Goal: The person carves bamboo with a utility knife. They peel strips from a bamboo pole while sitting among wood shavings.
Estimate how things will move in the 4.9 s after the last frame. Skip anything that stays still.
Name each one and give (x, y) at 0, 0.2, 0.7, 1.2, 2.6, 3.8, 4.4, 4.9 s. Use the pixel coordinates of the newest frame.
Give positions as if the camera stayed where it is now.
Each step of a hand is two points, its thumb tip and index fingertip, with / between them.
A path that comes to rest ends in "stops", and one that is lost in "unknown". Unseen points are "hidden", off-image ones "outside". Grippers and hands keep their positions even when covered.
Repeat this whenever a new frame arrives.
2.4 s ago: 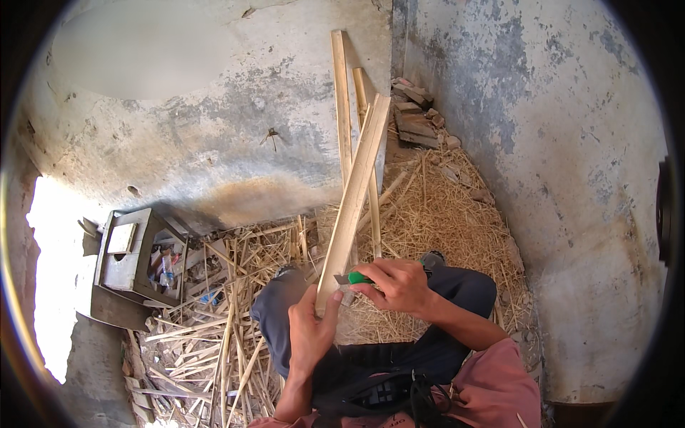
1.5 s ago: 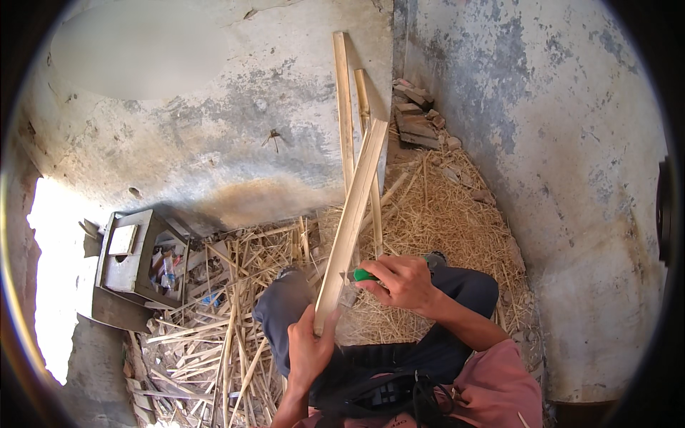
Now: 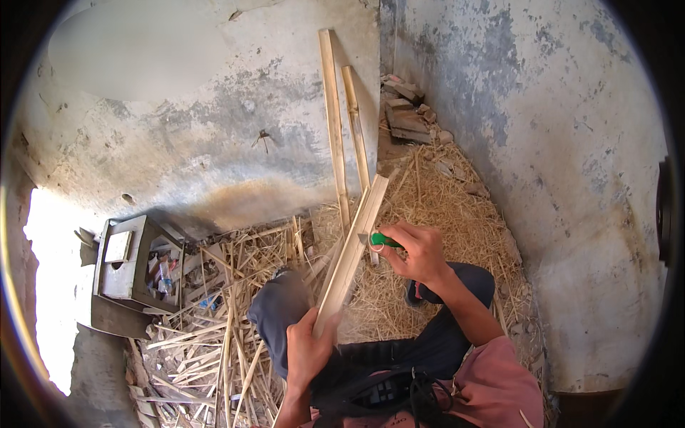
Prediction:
split bamboo strip: (351, 255) (346, 270) (340, 287) (346, 291) (340, 290) (337, 291) (333, 301) (331, 306)
green utility knife: (380, 240) (403, 216) (398, 221) (402, 227) (388, 249) (363, 271) (365, 264) (373, 251)
left hand: (336, 316)/(330, 327) (331, 330)/(325, 342) (336, 328)/(337, 332) (336, 326)/(343, 331) (346, 297)/(348, 303) (342, 294)/(350, 306) (337, 305)/(342, 323) (335, 311)/(337, 330)
right hand: (378, 244)/(382, 230) (391, 223)/(398, 210) (386, 225)/(386, 219) (386, 233)/(377, 224) (364, 261)/(365, 251) (357, 281)/(363, 263) (361, 273)/(368, 258) (365, 261)/(372, 247)

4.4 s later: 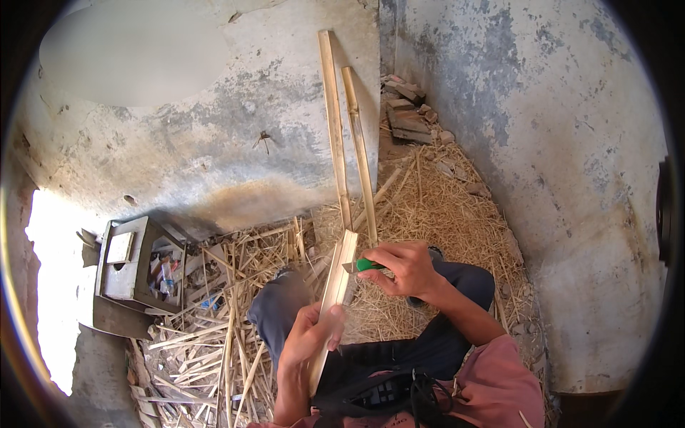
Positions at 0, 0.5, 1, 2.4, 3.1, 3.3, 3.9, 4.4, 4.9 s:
split bamboo strip: (333, 302) (330, 307) (349, 339) (342, 304) (330, 289) (330, 282) (334, 275) (334, 279) (333, 297)
green utility knife: (365, 265) (372, 252) (455, 175) (401, 236) (350, 285) (347, 290) (350, 285) (350, 283) (403, 226)
left hand: (337, 305)/(342, 324) (334, 312)/(337, 331) (342, 342)/(345, 353) (346, 328)/(334, 328) (334, 312)/(323, 315) (335, 308)/(323, 312) (335, 303)/(325, 309) (331, 305)/(324, 316) (333, 322)/(325, 326)
right hand: (361, 274)/(367, 259) (364, 262)/(371, 248) (426, 186)/(428, 185) (370, 248)/(369, 244) (346, 297)/(353, 281) (344, 301)/(350, 285) (346, 295)/(355, 281) (347, 294)/(358, 280) (393, 231)/(399, 225)

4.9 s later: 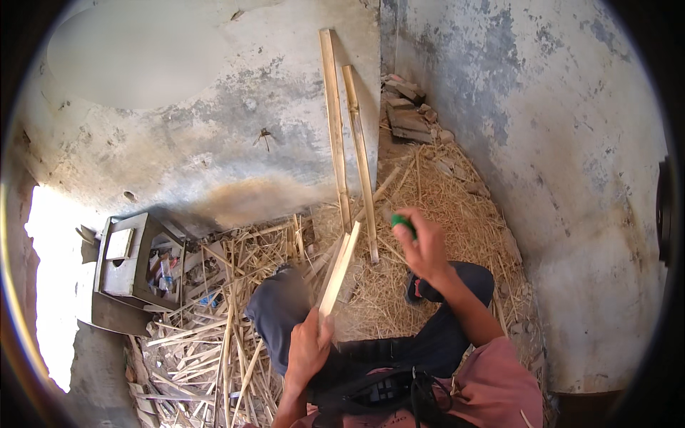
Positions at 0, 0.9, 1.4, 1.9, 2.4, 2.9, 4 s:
split bamboo strip: (331, 293) (327, 288) (327, 295) (322, 307) (323, 320) (316, 299) (321, 300)
green utility knife: (401, 223) (375, 252) (360, 267) (376, 243) (446, 180) (350, 283) (354, 283)
left hand: (331, 318)/(323, 322) (335, 300)/(320, 306) (333, 312)/(317, 317) (325, 323)/(311, 333) (324, 339)/(310, 349) (324, 311)/(306, 321) (330, 313)/(310, 322)

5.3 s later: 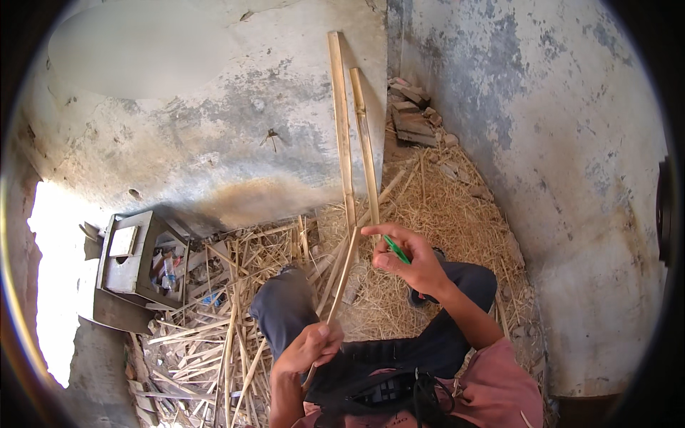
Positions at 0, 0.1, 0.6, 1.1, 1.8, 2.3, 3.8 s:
split bamboo strip: (337, 300) (345, 299) (349, 299) (331, 287) (328, 287) (326, 292) (322, 293)
green utility knife: (394, 248) (388, 247) (400, 227) (359, 282) (356, 280) (365, 275) (357, 282)
left hand: (323, 321)/(330, 342) (328, 318)/(335, 340) (324, 323)/(340, 347) (330, 317)/(321, 323) (329, 311)/(315, 317) stops
right hand: (374, 258)/(367, 235) (367, 257)/(359, 239) (383, 232)/(377, 231) (353, 293)/(361, 277) (357, 279)/(366, 265) (358, 283)/(365, 270) (350, 291)/(358, 278)

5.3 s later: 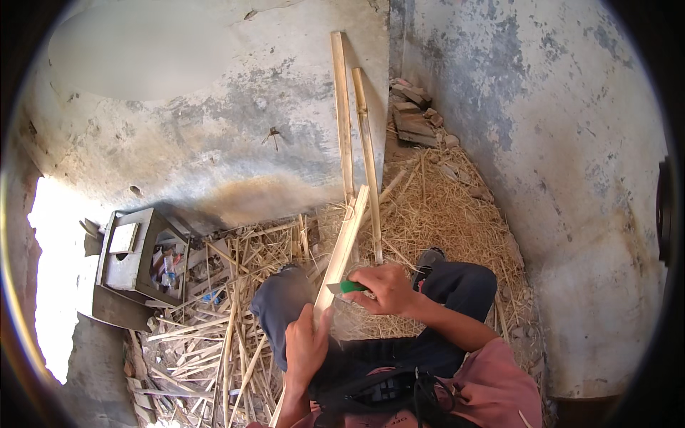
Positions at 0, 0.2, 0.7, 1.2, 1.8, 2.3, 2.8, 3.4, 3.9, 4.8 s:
split bamboo strip: (326, 293) (328, 287) (329, 292) (338, 314) (325, 291) (329, 289) (327, 295) (331, 303) (343, 297) (347, 304)
green utility knife: (349, 287) (348, 288) (350, 284) (435, 202) (349, 288) (354, 281) (357, 280) (400, 227) (407, 232) (399, 241)
left hand: (330, 310)/(316, 323) (330, 308)/(318, 320) (329, 311)/(317, 322) (333, 337)/(319, 351) (335, 306)/(314, 317) (337, 307)/(315, 321) (333, 315)/(314, 327) (332, 328)/(315, 338) (343, 324)/(336, 323) (356, 291)/(352, 299)
right hand: (344, 296)/(353, 282) (343, 299)/(351, 283) (346, 293)/(354, 280) (421, 201)/(422, 202) (344, 297)/(350, 283) (349, 291)/(357, 277) (351, 289)/(358, 274) (387, 234)/(392, 226) (392, 239)/(397, 232) (379, 250)/(373, 249)

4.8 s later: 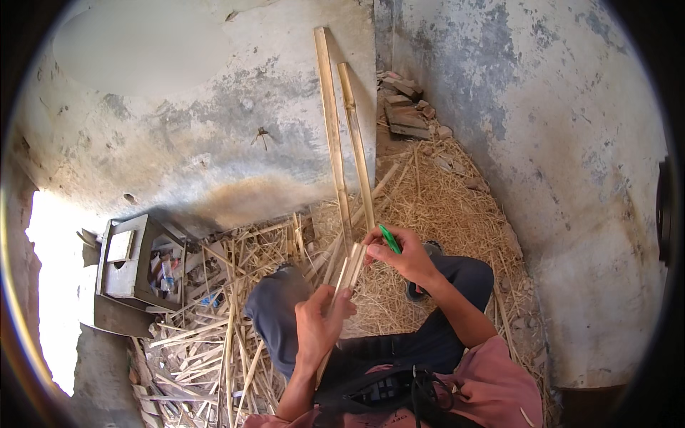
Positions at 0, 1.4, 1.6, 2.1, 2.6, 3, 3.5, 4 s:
split bamboo strip: (339, 305) (332, 306) (329, 310) (320, 329) (326, 317) (326, 322) (335, 314) (375, 255)
green utility knife: (390, 239) (365, 272) (364, 273) (453, 182) (356, 289) (367, 273) (374, 274) (470, 175)
left hand: (347, 291)/(345, 299) (336, 299)/(344, 318) (334, 302)/(340, 324) (327, 322)/(332, 338) (331, 312)/(337, 330) (334, 324)/(337, 344) (341, 309)/(346, 320) (306, 353)/(316, 318)
right hand: (369, 249)/(363, 248) (356, 286)/(363, 265) (357, 285)/(365, 265) (442, 188)/(436, 189) (350, 301)/(358, 282) (368, 268)/(377, 255) (353, 283)/(350, 270) (437, 166)/(426, 173)

